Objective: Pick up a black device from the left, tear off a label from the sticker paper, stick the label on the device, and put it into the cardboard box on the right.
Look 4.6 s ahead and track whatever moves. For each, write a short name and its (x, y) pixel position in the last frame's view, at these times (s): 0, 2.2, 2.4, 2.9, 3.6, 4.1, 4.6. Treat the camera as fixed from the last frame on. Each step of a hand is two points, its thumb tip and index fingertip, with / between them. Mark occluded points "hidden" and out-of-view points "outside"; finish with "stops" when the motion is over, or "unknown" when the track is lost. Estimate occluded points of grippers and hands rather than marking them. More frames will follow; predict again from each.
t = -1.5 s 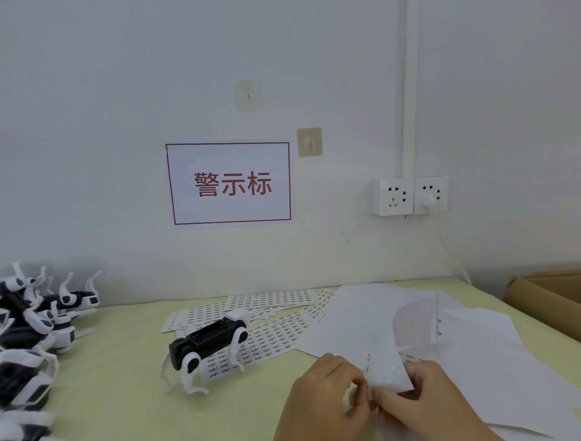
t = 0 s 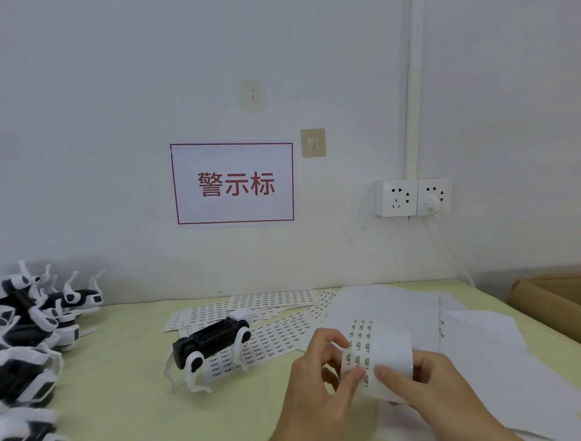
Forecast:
white sticker sheet: (378, 361) (382, 359) (384, 359) (398, 372) (394, 378) stops
small white printed label: hidden (364, 368) (362, 368) (343, 360) (346, 356) (352, 362) (360, 367)
left hand: (359, 368)/(349, 347) (351, 356)/(356, 347) (360, 369)/(360, 374) (339, 357)/(348, 369) (342, 358)/(345, 370) (347, 366)/(360, 370) (355, 368)/(360, 379)
right hand: (369, 373)/(362, 367) (366, 382)/(369, 395) (370, 377)/(367, 391) (390, 365)/(398, 326) (390, 412)/(343, 354) (384, 402)/(352, 361) (380, 375)/(361, 369)

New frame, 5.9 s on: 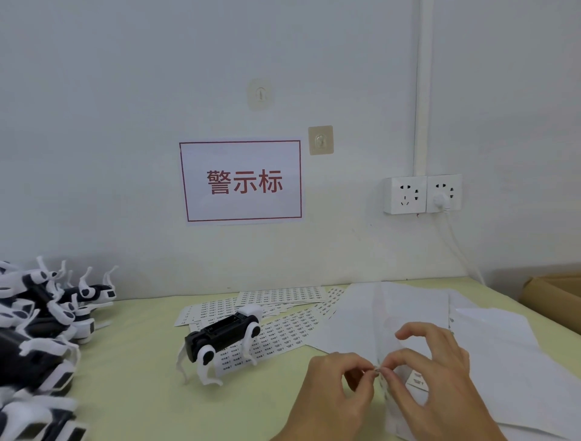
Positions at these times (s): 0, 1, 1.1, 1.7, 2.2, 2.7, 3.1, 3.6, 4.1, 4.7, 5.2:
black and white robot dog toy: (221, 335) (221, 335) (224, 330) (243, 278) (249, 257) (253, 242) (269, 254) (252, 273) (240, 260) (240, 259) (237, 256)
small white printed label: (378, 369) (382, 363) (381, 363) (381, 363) (377, 316) (309, 205) (320, 212) (284, 215) (276, 241) (271, 247) (267, 247)
left hand: (375, 370)/(382, 377) (259, 343)/(232, 314) (266, 334)/(236, 315) (254, 296)/(262, 268) (241, 288)/(245, 250) (246, 280)/(248, 240) (259, 297)/(267, 237) (271, 272)/(274, 249) (261, 251)/(262, 221) (263, 256)/(265, 213) (263, 255)/(264, 211)
right hand: (382, 376)/(382, 378) (385, 364)/(384, 371) (383, 367)/(382, 372) (385, 363)/(382, 371) (377, 327)/(374, 327) (286, 223)/(305, 202) (292, 228)/(312, 213) (268, 242)/(281, 216) (274, 236)/(275, 240) (272, 242)/(269, 243) (273, 242)/(269, 243)

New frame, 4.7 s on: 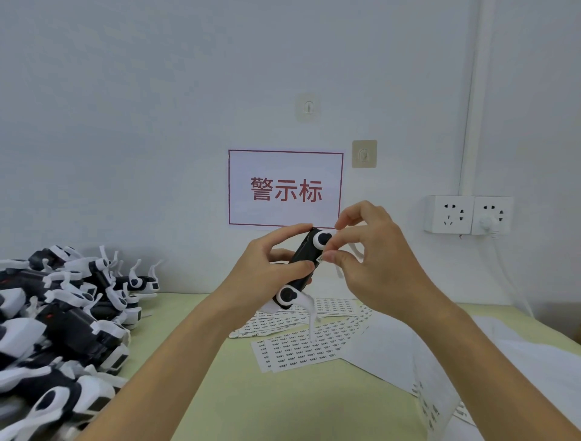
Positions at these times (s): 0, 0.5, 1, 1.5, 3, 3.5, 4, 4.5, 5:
small white printed label: (320, 257) (315, 257) (313, 257) (312, 256) (310, 253) hidden hidden hidden (304, 246)
left hand: (310, 265)/(315, 224) (311, 264)/(315, 223) (312, 261)/(314, 220) (307, 267)/(311, 221) (313, 254)/(311, 216) (316, 256)/(314, 220) (316, 258)/(316, 222) (317, 262)/(317, 225) (300, 251)/(302, 220)
right hand: (321, 253)/(321, 254) (321, 253)/(318, 254) (321, 253)/(323, 250) (322, 252)/(321, 251) (322, 251)/(325, 249) (324, 253)/(326, 257) (325, 257)/(329, 263) (332, 260)/(335, 264) (328, 238)/(329, 241)

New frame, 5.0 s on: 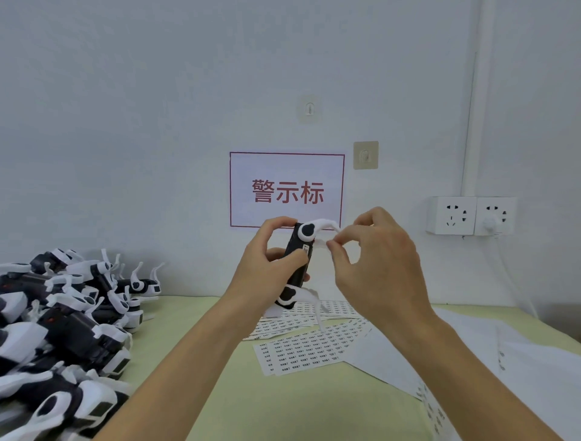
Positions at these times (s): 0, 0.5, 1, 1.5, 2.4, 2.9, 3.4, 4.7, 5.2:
black and white robot dog toy: (295, 264) (302, 270) (304, 270) (307, 271) (304, 273) (303, 274) (314, 283) (337, 192) (347, 196)
small white printed label: (306, 248) (308, 250) (311, 252) (313, 253) (311, 255) (309, 255) (327, 275) (367, 201) (378, 206)
left hand: (302, 254)/(304, 222) (307, 246)/(320, 224) (313, 249)/(326, 218) (313, 254)/(328, 222) (310, 262)/(329, 227) (308, 263)/(330, 225) (321, 276)/(312, 215) (285, 153)/(290, 168) (311, 161)/(294, 178)
right hand: (330, 240)/(332, 243) (320, 242)/(330, 220) (331, 235)/(325, 222) (339, 234)/(327, 223) (330, 239)/(319, 231) (329, 241)/(317, 234) (320, 246)/(317, 237) unknown

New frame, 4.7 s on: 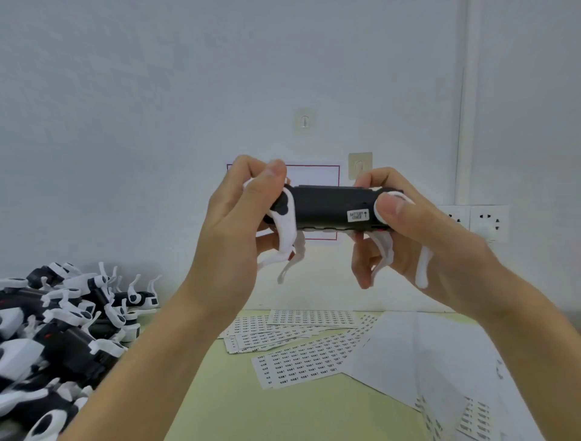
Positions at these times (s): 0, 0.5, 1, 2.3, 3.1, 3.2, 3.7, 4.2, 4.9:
black and white robot dog toy: (329, 207) (337, 212) (323, 227) hidden hidden outside hidden hidden hidden
black and white robot dog toy: (73, 353) (73, 353) (73, 353) (73, 353) (73, 353) (73, 353) (73, 353) (73, 353) (85, 355)
small white printed label: (358, 216) (367, 222) (346, 233) hidden hidden hidden hidden hidden hidden
left hand: (277, 171)/(284, 184) (302, 180)/(287, 195) (279, 208)/(291, 217) unknown

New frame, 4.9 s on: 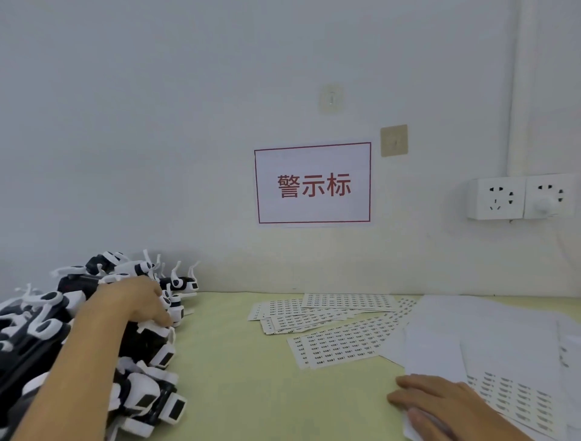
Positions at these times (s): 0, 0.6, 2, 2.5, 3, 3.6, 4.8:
black and white robot dog toy: (136, 332) (195, 311) (325, 329) (301, 315) (303, 315) (299, 318) (299, 318)
white sticker sheet: (465, 389) (465, 389) (465, 389) (465, 389) (465, 389) (441, 387) (378, 325)
left hand: (170, 324)/(156, 297) (219, 311)/(223, 284) (351, 328)/(361, 312) (268, 322)/(287, 315) (320, 311)/(322, 299) (390, 375)/(396, 362) (366, 319)/(370, 309)
right hand: (401, 423)/(383, 426) (393, 401)/(383, 421) outside/(386, 428) (404, 382)/(385, 422) (387, 405)/(375, 348) (457, 344)/(434, 357) (401, 343)/(397, 356)

